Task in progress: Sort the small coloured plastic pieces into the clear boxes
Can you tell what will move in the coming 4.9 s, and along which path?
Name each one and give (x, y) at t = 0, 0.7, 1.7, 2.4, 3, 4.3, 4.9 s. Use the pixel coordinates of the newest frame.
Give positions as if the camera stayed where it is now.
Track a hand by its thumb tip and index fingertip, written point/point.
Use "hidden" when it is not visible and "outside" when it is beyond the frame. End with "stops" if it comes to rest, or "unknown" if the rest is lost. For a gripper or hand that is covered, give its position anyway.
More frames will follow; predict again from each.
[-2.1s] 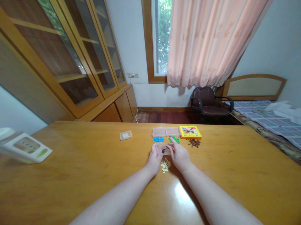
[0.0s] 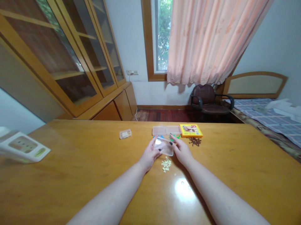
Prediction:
left hand: (161, 152)/(158, 136) (160, 147)/(152, 136) (161, 155)/(164, 155) (160, 157)/(161, 157) (159, 151)/(159, 150) (163, 161)/(163, 161) (161, 158)/(161, 159)
right hand: (172, 144)/(170, 135) (167, 150)/(166, 140) (172, 143)/(170, 141) (169, 156)/(166, 157) (169, 158)/(166, 160) stops

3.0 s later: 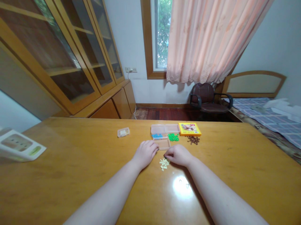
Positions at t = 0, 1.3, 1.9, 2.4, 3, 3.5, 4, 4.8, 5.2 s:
left hand: (157, 149)/(158, 149) (161, 159)/(161, 159) (160, 157)/(159, 157) (157, 152)/(158, 151) (158, 154)/(157, 154) (156, 146)/(157, 145) (160, 158)/(166, 158) (158, 155)/(158, 155) (159, 152)/(158, 153)
right hand: (167, 156)/(165, 159) (167, 158)/(164, 159) (167, 156)/(166, 157) (167, 157)/(165, 159) (166, 157)/(165, 158) (166, 156)/(166, 158) (167, 148)/(168, 150) (169, 152)/(168, 155) (166, 160)/(162, 160)

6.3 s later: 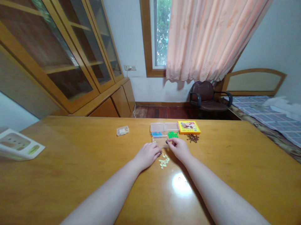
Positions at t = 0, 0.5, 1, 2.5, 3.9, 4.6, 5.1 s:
left hand: (160, 154)/(161, 153) (159, 154)/(159, 155) (152, 143)/(153, 142) (159, 153)/(159, 153) (152, 154)/(152, 152) (154, 155)/(154, 154) (154, 143)/(155, 140)
right hand: (168, 142)/(167, 143) (167, 146)/(167, 150) (173, 154)/(170, 154) (167, 147)/(168, 151) (171, 151)/(169, 151) stops

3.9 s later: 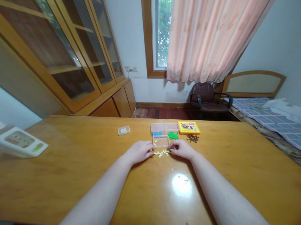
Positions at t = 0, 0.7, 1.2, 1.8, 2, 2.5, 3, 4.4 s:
left hand: (152, 153)/(153, 152) (154, 154)/(154, 154) (154, 142)/(156, 140) (156, 151)/(156, 151) (156, 151)/(157, 151) (156, 152)/(156, 153) (154, 144)/(156, 144) (153, 144)/(154, 142)
right hand: (171, 151)/(169, 151) (171, 153)/(169, 153) (170, 151)/(168, 152) (169, 149)/(167, 150) (169, 152)/(166, 152) (170, 144)/(168, 144) (170, 156)/(168, 156) (168, 153)/(167, 154)

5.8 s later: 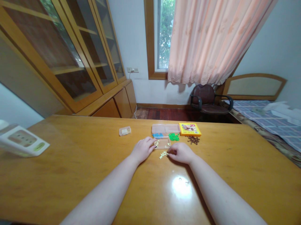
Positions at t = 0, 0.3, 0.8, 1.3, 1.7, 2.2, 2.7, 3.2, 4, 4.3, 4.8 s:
left hand: (155, 146)/(157, 142) (160, 155)/(160, 154) (159, 155)/(159, 155) (158, 150)/(158, 150) (159, 153)/(159, 152) (160, 158)/(160, 157) (160, 152)/(159, 152) (162, 156)/(162, 156) (157, 153)/(158, 152) (157, 153)/(158, 153) (157, 149)/(160, 146)
right hand: (169, 155)/(168, 155) (170, 154)/(168, 156) (171, 146)/(170, 146) (169, 152)/(166, 152) (168, 153)/(166, 154) (168, 151)/(167, 152) (170, 147)/(168, 147) (167, 155)/(167, 156) stops

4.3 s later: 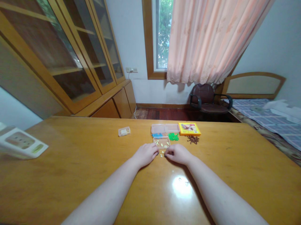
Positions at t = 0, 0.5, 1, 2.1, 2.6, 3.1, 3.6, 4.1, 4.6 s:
left hand: (157, 153)/(157, 154) (157, 150)/(159, 146) (159, 155)/(159, 156) (160, 154)/(160, 154) (159, 154)/(159, 154) (159, 155)/(160, 154) (159, 154)/(159, 155) (160, 155)/(161, 156) (158, 155)/(158, 154)
right hand: (167, 155)/(166, 157) (166, 155)/(166, 157) (168, 148)/(166, 147) (166, 154)/(165, 155) (166, 154)/(165, 154) (168, 149)/(166, 150) (165, 157)/(162, 157) (165, 158)/(162, 158) (166, 155)/(165, 157)

